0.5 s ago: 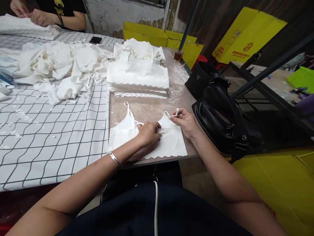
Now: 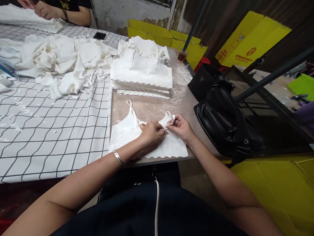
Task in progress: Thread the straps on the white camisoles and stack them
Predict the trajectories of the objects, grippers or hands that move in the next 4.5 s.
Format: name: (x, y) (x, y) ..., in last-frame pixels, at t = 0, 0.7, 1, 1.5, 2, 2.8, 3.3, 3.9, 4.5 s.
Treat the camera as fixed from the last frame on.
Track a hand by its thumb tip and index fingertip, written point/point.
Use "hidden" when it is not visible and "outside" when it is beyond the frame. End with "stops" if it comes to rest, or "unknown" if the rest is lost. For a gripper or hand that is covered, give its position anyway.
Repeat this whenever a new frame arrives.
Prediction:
left hand: (164, 131)/(164, 133) (164, 132)/(163, 135) (164, 132)/(164, 135) (163, 131)/(162, 136) (163, 132)/(163, 136) (165, 133)/(162, 137) (166, 148)/(169, 136) (157, 159)/(158, 146) (115, 142)/(110, 145)
right hand: (166, 126)/(171, 122) (163, 127)/(169, 124) (163, 129)/(169, 125) (162, 129)/(169, 126) (161, 129)/(168, 125) (163, 131)/(163, 128) (162, 129)/(162, 127) (166, 108)/(170, 111) (181, 144)/(186, 147)

